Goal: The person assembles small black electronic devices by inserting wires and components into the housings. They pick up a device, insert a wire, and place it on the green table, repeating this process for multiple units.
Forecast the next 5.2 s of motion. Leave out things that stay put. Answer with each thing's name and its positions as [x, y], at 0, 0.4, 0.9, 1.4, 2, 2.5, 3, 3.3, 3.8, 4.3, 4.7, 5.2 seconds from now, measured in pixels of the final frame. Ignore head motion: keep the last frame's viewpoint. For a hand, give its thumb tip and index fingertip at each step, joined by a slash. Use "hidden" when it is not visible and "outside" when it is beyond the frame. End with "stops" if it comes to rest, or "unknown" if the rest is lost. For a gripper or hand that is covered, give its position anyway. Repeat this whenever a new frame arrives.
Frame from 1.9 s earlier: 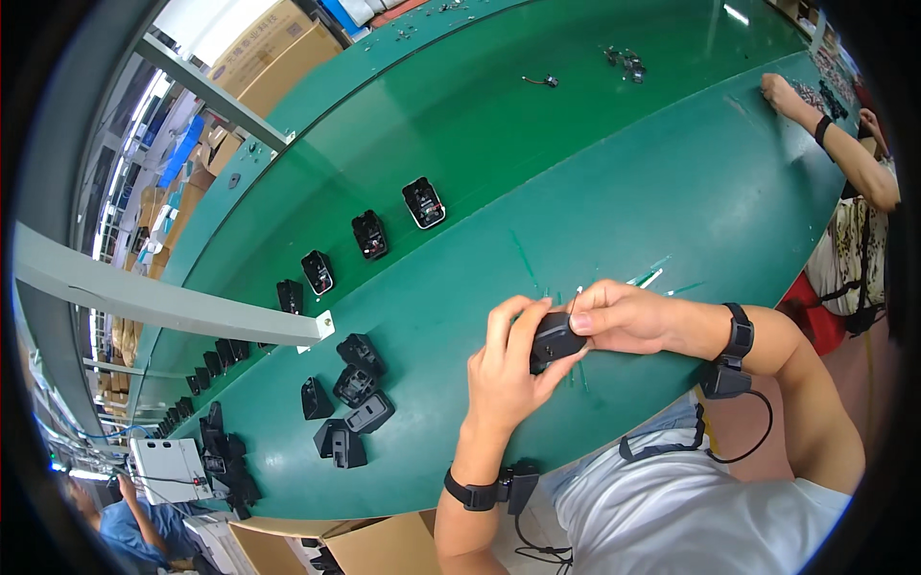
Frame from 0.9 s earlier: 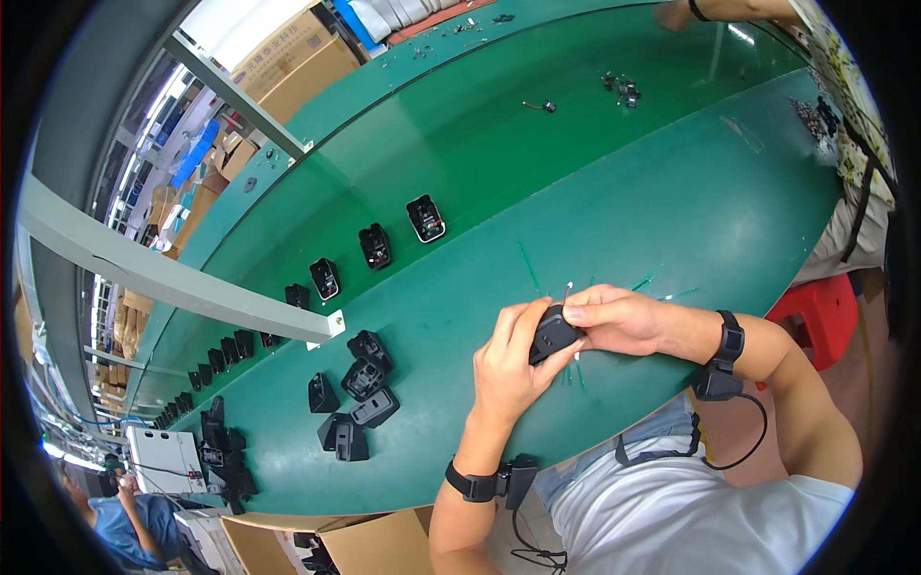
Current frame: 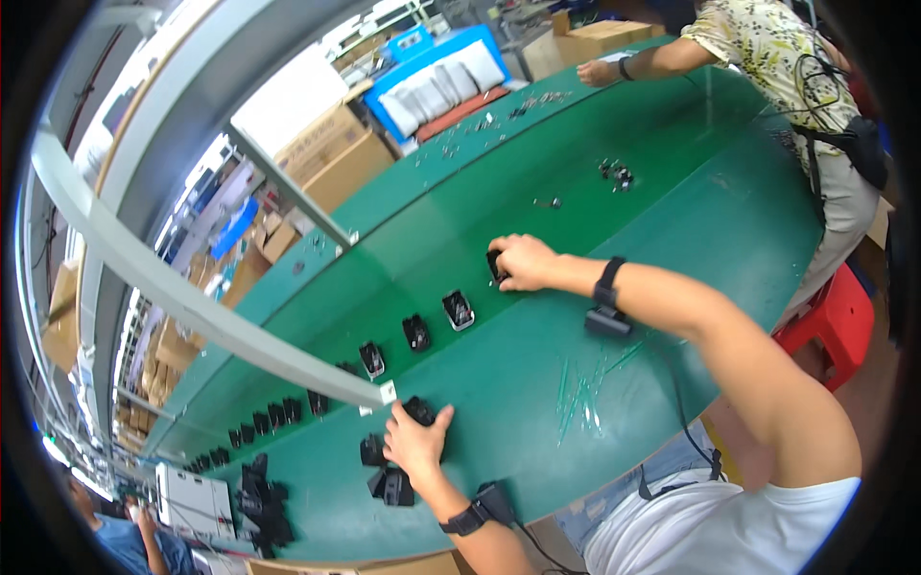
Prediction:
black plastic housing: [419, 413] [442, 385] [444, 391] [557, 363] [592, 350] [601, 342] [599, 338] [601, 336] [609, 336] [610, 333] [584, 295] [523, 268]
small wired component: [553, 203] [563, 208] [576, 214] [617, 303] [618, 326] hidden hidden hidden hidden hidden hidden hidden
left hand: [446, 414]/[395, 404] [460, 389]/[417, 366] [461, 398]/[420, 378] [574, 374]/[539, 342] [610, 389]/[566, 335] [616, 382]/[577, 330] [615, 379]/[569, 329] [610, 374]/[570, 327] [606, 372]/[580, 339] [612, 374]/[585, 338] [602, 361]/[563, 326] [530, 373]/[501, 359]
right hand: [506, 290]/[506, 272] [527, 225]/[524, 214] [564, 239]/[570, 234] [595, 332]/[589, 329] [607, 372]/[605, 364] [615, 373]/[613, 364] [614, 376]/[607, 362] [613, 379]/[603, 355] [620, 338]/[613, 335] [619, 339]/[614, 341] [599, 326]/[599, 318] [535, 286]/[523, 269]

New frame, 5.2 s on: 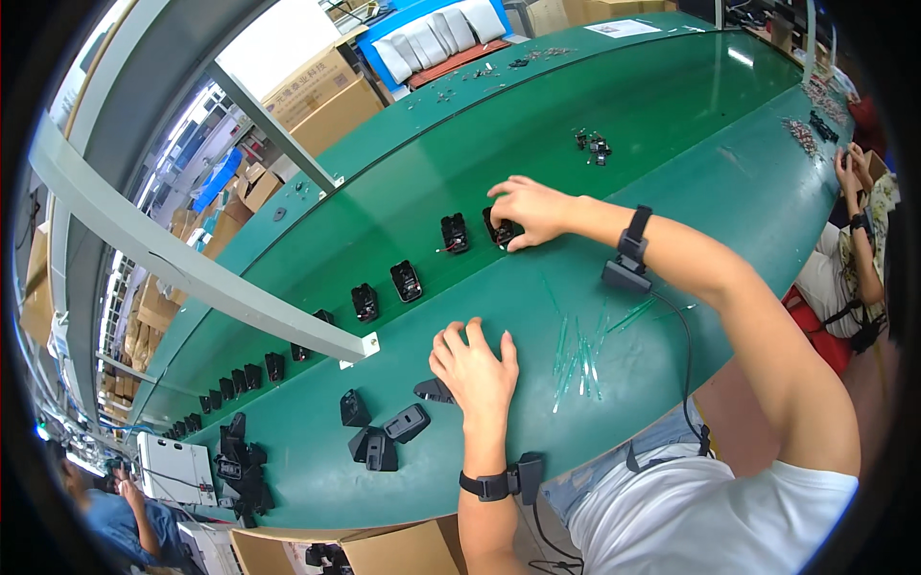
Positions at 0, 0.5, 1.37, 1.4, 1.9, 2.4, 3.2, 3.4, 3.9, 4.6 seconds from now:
black plastic housing: [433, 391] [468, 372] [532, 333] [528, 332] [523, 328] [552, 331] [577, 321] [574, 329] [569, 340] [575, 336]
bunch of wired components: [593, 147] [586, 142] [587, 275] [586, 275] [581, 287] [573, 290] stops
small wired component: hidden hidden hidden hidden hidden [592, 288] [588, 325] [586, 328] [587, 343] [587, 352]
left hand: [504, 338]/[474, 321] [486, 386]/[444, 358] [542, 336]/[519, 301] [541, 336]/[515, 297] [545, 339]/[499, 296] [566, 346]/[534, 297] [594, 353]/[542, 294] [555, 348]/[558, 308] [516, 326]/[580, 329] [513, 327]/[569, 321]
right hand: [514, 245]/[502, 227] [575, 163]/[573, 129] [584, 275]/[589, 258] [585, 274]/[592, 256] [589, 290]/[580, 276] [588, 291]/[588, 289] [591, 331]/[588, 322] [594, 331]/[589, 326] [599, 347]/[598, 338] [606, 360]/[595, 341]

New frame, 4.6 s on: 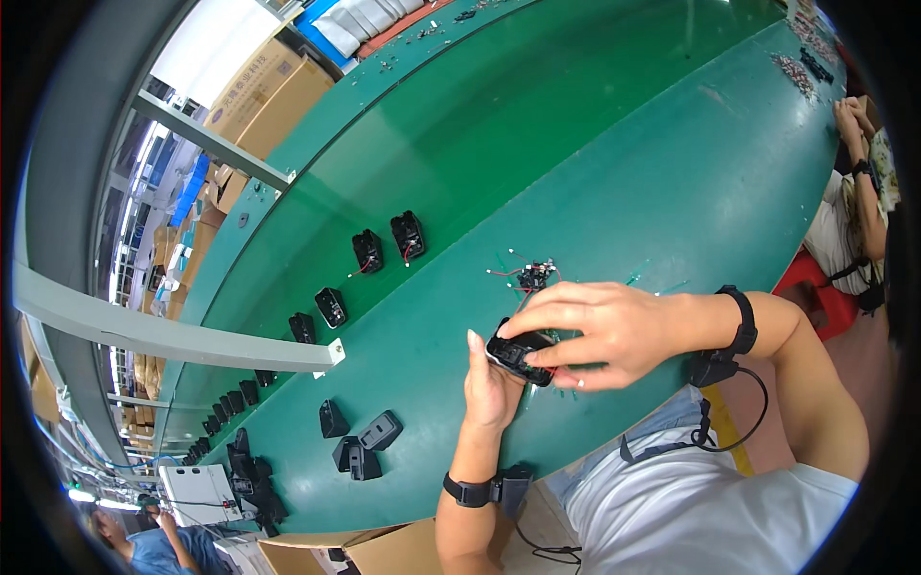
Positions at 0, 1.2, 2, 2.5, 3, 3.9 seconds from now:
black plastic housing: [521, 355] [496, 371] [439, 207] [420, 222] stops
black plastic housing: [380, 431] [380, 431] [388, 425] [405, 412] [433, 366] [526, 328]
small wired component: hidden hidden hidden hidden [538, 254] [554, 298]
left hand: [461, 334]/[527, 319] [478, 343]/[553, 334] [413, 431]/[382, 422] [420, 412]/[382, 400] [416, 382]/[410, 344] [519, 361]/[516, 287]
right hand: [562, 376]/[545, 360] [551, 340]/[552, 350] [477, 216]/[461, 204] [557, 282]/[526, 257] [545, 248]/[538, 242] [564, 301]/[538, 286]

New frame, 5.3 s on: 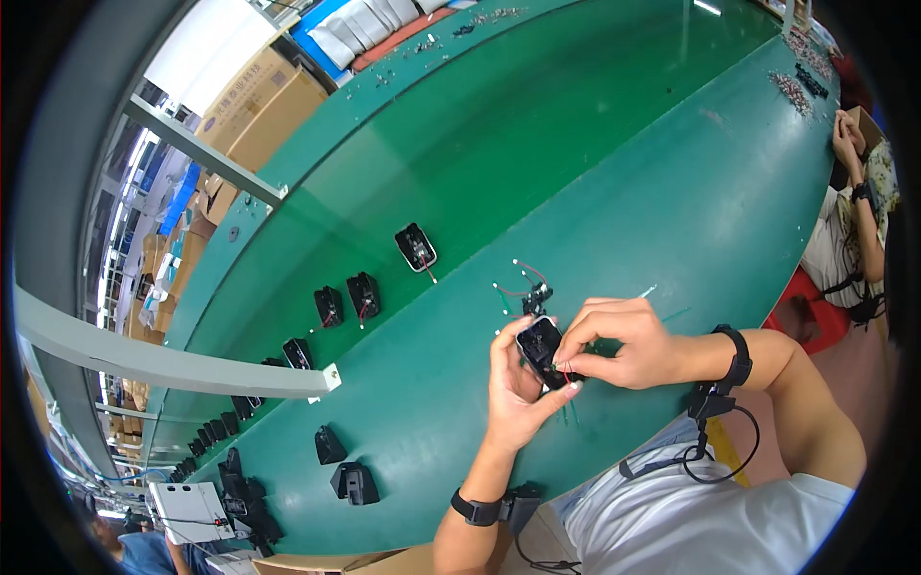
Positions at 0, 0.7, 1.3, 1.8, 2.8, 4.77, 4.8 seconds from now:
black plastic housing: [547, 354] [545, 352] [538, 365] [542, 359] [441, 280] [415, 256] [415, 256]
black plastic housing: [330, 446] [330, 446] [330, 446] [330, 446] hidden [528, 387] [529, 389]
left hand: [580, 389]/[528, 315] [579, 383]/[533, 314] [576, 389]/[524, 327] [563, 368]/[528, 329] [369, 428]/[312, 419] [529, 416]/[506, 340] [529, 420]/[508, 341]
right hand: [566, 366]/[566, 356] [568, 363]/[566, 355] [586, 389]/[553, 365] [578, 362]/[554, 335] [488, 284]/[465, 257] [579, 381]/[572, 373] [581, 384]/[574, 377]

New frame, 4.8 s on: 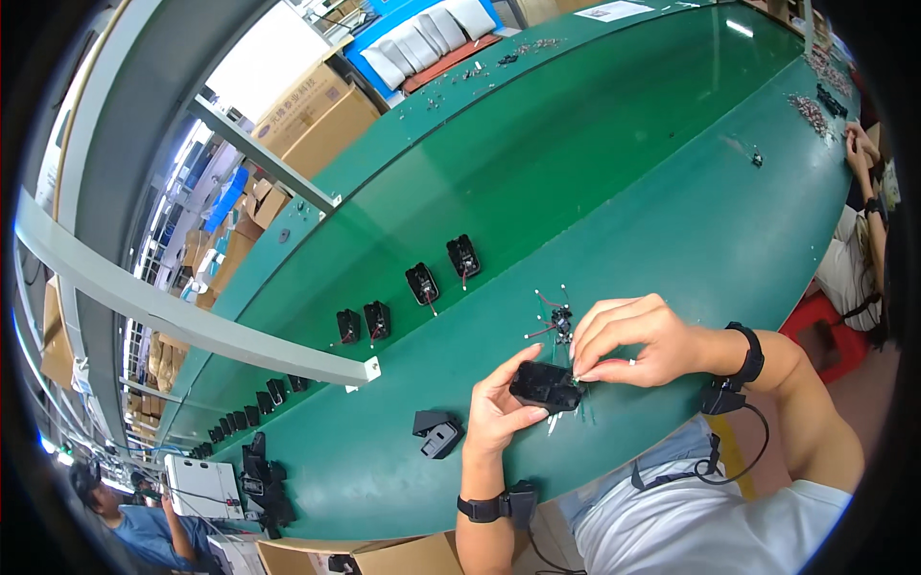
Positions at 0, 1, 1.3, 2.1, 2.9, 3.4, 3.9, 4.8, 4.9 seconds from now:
black plastic housing: [545, 387] [556, 391] [547, 368] [564, 356] [486, 242] stops
black plastic housing: [440, 440] [440, 440] [440, 440] [440, 440] [454, 424] [455, 417] [432, 437] [530, 334] [532, 339]
small wired component: [581, 378] [571, 404] hidden hidden hidden hidden hidden hidden hidden
small wired component: [757, 158] [757, 158] [757, 158] [757, 158] [757, 158] [745, 152] [596, 249] [598, 277] [591, 282]
left hand: [544, 417]/[532, 347] [546, 414]/[531, 329] [536, 389]/[520, 326] [548, 353]/[538, 323] [471, 417]/[437, 403] [478, 415]/[432, 396] [453, 445]/[405, 412] [525, 303]/[531, 291] [521, 312]/[532, 299]
right hand: [587, 380]/[581, 372] [577, 404]/[570, 393] [579, 398]/[561, 383] [593, 365]/[586, 359] [517, 261]/[501, 236] [731, 159]/[731, 146] [574, 263]/[561, 238] [608, 266]/[605, 259] [600, 279]/[597, 268]

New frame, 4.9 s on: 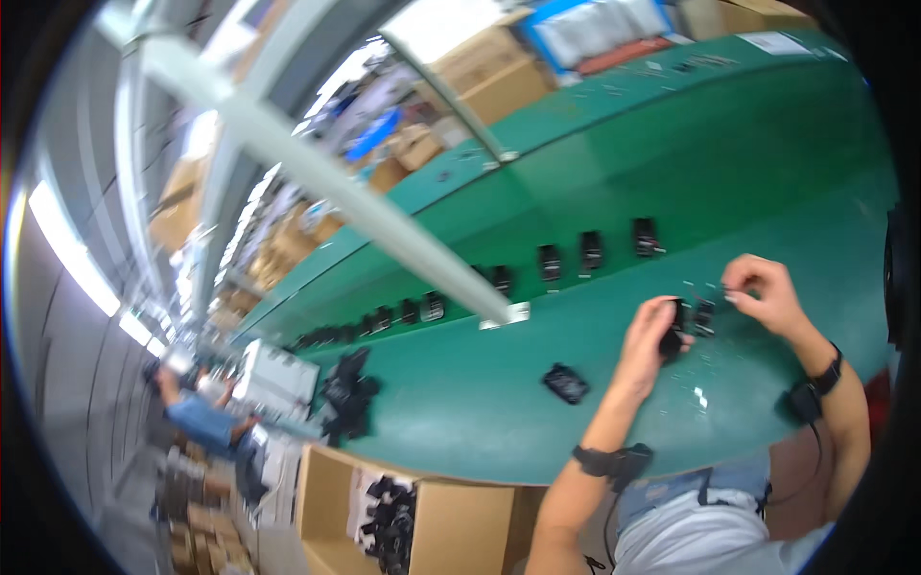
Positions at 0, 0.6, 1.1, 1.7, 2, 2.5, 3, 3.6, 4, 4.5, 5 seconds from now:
black plastic housing: [672, 329] [705, 326] [715, 333] [715, 325] [719, 330] [723, 326] [727, 321] [734, 332] [734, 331] [737, 332] [666, 222]
black plastic housing: [566, 384] [566, 384] [566, 384] [566, 384] [566, 384] [566, 384] [566, 384] [566, 384] [566, 384] [566, 384] [595, 373]
small wired component: [731, 293] [720, 315] [731, 308] [726, 340] [730, 342] [728, 334] hidden hidden hidden hidden hidden
left hand: [664, 305]/[673, 299] [685, 331]/[686, 300] [714, 364]/[699, 318] [713, 350]/[703, 336] [718, 353]/[709, 334] [724, 343]/[711, 323] [713, 345]/[709, 308] [731, 353]/[722, 309] [730, 347]/[723, 309] [733, 351]/[731, 308] [629, 356]/[599, 324]
right hand: [733, 298]/[733, 287] [719, 326]/[718, 313] [728, 319]/[728, 311] [726, 355]/[729, 349] [730, 354]/[734, 350] [729, 349]/[732, 340] [726, 361]/[725, 334] [745, 330]/[735, 339] [745, 323]/[729, 335] [749, 326]/[733, 338] [669, 252]/[668, 235]

